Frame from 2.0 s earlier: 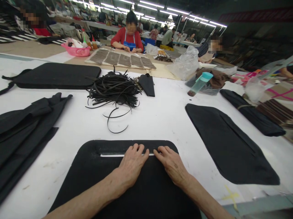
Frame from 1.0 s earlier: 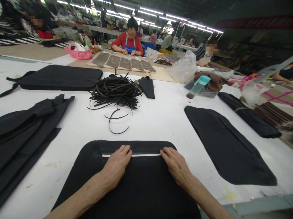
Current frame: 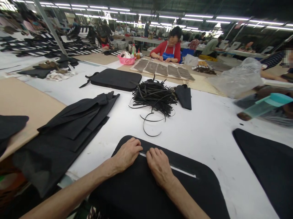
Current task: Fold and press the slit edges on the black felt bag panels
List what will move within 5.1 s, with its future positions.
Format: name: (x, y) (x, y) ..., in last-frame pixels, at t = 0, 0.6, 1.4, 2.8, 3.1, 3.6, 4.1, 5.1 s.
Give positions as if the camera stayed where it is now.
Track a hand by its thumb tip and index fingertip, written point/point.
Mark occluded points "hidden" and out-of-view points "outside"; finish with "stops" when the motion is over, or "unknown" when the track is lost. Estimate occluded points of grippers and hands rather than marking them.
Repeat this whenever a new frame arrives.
left hand: (139, 151)/(142, 154) (140, 149)/(141, 151) (139, 147)/(140, 150) (137, 153)/(144, 150) (136, 153)/(144, 149) (143, 160)/(152, 155) (143, 163)/(153, 157) (162, 167)/(174, 162)
right hand: (151, 156)/(149, 158) (150, 154)/(149, 153) (158, 154)/(157, 157) (160, 153)/(158, 156) (158, 153)/(156, 156) (169, 160)/(167, 160) (182, 162)/(182, 167) (184, 166)/(183, 165)

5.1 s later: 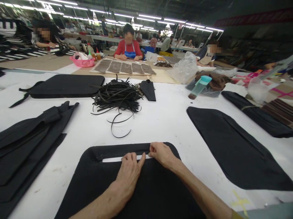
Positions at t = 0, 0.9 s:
left hand: (132, 164)/(144, 154) (138, 162)/(154, 153)
right hand: (153, 154)/(152, 153) (164, 151)/(162, 151)

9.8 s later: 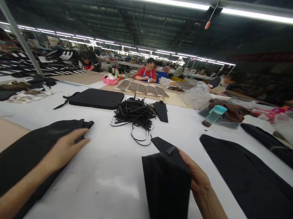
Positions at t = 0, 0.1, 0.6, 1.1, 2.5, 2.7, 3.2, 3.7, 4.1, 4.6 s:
black felt bag panel with slit: (167, 186) (171, 186) (163, 199) (170, 196) (158, 195) (152, 198) (153, 201) (144, 206) (143, 206) (147, 208)
left hand: (101, 148)/(101, 142) (118, 158)/(121, 150) (146, 179)/(144, 179) (148, 188)/(150, 178) (139, 174)/(143, 184) (134, 173)/(137, 187) (103, 160)/(104, 167) (103, 153)/(101, 163) (103, 153)/(100, 154) outside/(137, 189)
right hand: (177, 151)/(171, 145) (176, 150)/(170, 146) (175, 157)/(173, 163) (149, 205)/(140, 187) (144, 176)/(136, 169) (151, 163)/(147, 169) (204, 162)/(201, 163) (205, 177)/(204, 183) (191, 179)/(194, 187) (191, 178)/(191, 171)

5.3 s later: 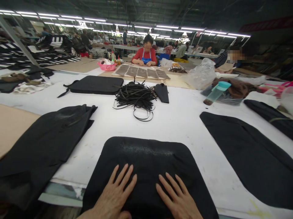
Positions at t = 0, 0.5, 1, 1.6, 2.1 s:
black felt bag panel with slit: (146, 179) (145, 179) (145, 168) (144, 169) (142, 171)
left hand: (127, 218)/(139, 176) (92, 197)/(111, 176) (110, 158)/(111, 158) (134, 139)/(133, 142) (130, 135)/(126, 140)

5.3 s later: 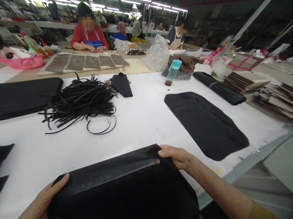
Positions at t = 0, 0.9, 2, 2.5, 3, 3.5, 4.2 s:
black felt bag panel with slit: (124, 195) (95, 212) outside (98, 217) (106, 211) (114, 213) (122, 211)
left hand: (74, 174)/(75, 169) (63, 177)/(73, 180) (68, 210)/(73, 186) (72, 196)/(74, 184) (52, 184)/(58, 170) outside/(84, 190) outside/(82, 190)

